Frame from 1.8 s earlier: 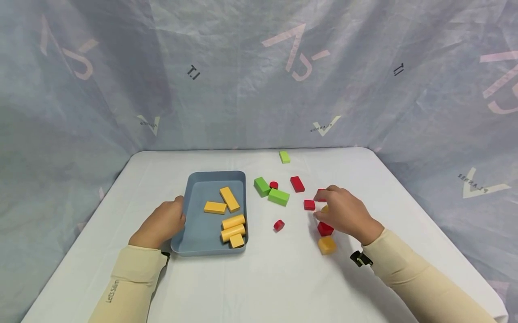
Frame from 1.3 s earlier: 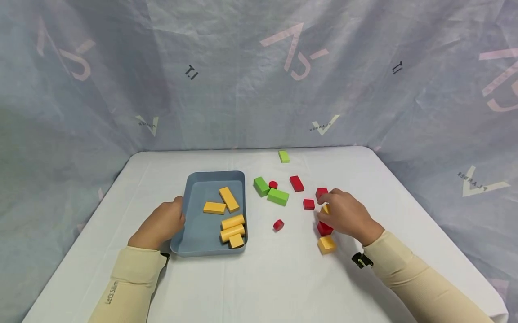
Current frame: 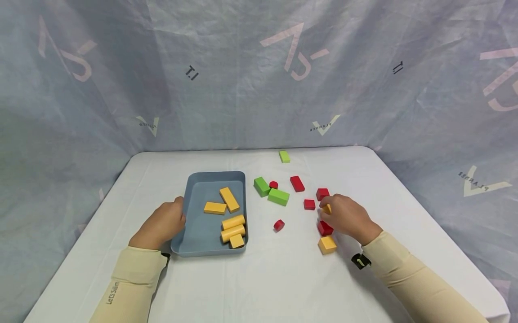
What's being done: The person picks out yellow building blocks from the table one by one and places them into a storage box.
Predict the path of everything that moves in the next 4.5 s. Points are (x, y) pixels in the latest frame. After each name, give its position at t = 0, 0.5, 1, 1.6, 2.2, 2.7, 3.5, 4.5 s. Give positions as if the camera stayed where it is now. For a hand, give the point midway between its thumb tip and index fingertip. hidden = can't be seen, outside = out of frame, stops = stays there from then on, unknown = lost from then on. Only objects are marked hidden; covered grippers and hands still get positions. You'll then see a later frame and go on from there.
yellow cube block: (327, 209) (327, 210) (326, 211) (327, 210) (328, 209) (330, 208) (329, 209) (329, 198)
right hand: (321, 213) (322, 215) (322, 215) (322, 215) (323, 214) (323, 211) (325, 205) (324, 199)

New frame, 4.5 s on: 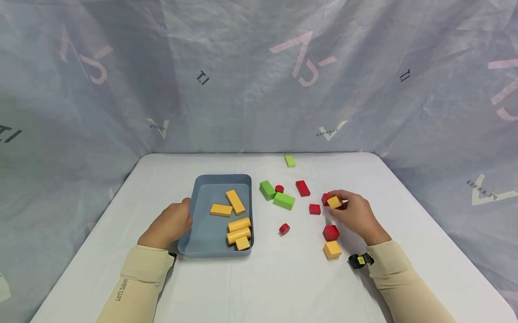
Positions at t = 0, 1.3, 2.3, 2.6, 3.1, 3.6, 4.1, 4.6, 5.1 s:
yellow cube block: (334, 203) (324, 190) (308, 184) (306, 183) (302, 179) (298, 175) (292, 173) (285, 173) (276, 178)
right hand: (329, 204) (318, 194) (302, 189) (300, 188) (296, 185) (292, 180) (286, 177) (278, 177) (270, 181)

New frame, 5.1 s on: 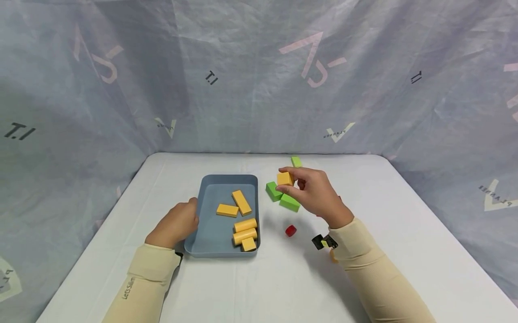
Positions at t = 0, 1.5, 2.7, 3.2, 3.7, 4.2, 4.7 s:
yellow cube block: (284, 179) (262, 183) (249, 199) (250, 201) (250, 206) (251, 208) (251, 211)
right hand: (278, 182) (258, 187) (250, 204) (252, 205) (253, 210) stops

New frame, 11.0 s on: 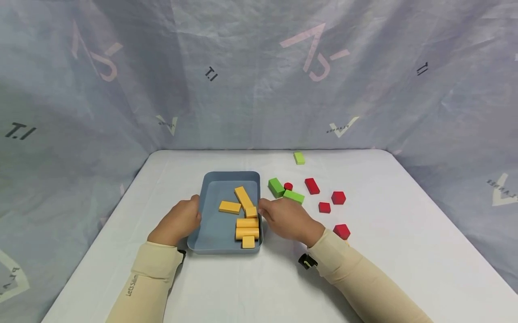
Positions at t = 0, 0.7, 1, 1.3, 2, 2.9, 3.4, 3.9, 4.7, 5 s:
right hand: (260, 214) (271, 221) (277, 217) (285, 210) (297, 212) (312, 213) (320, 230) (329, 239) (339, 249) (340, 254)

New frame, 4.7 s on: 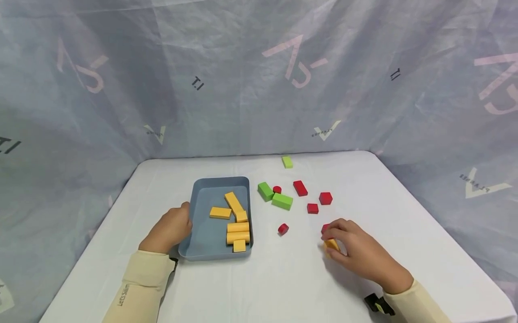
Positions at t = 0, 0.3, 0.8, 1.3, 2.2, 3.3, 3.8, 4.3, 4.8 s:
yellow cube block: (331, 246) (332, 247) (331, 249) (330, 250) (323, 241) (301, 239) (294, 237) (286, 236) (277, 235)
right hand: (326, 247) (327, 251) (330, 254) (330, 253) (320, 246) (296, 243) (289, 243) (287, 237) (278, 235)

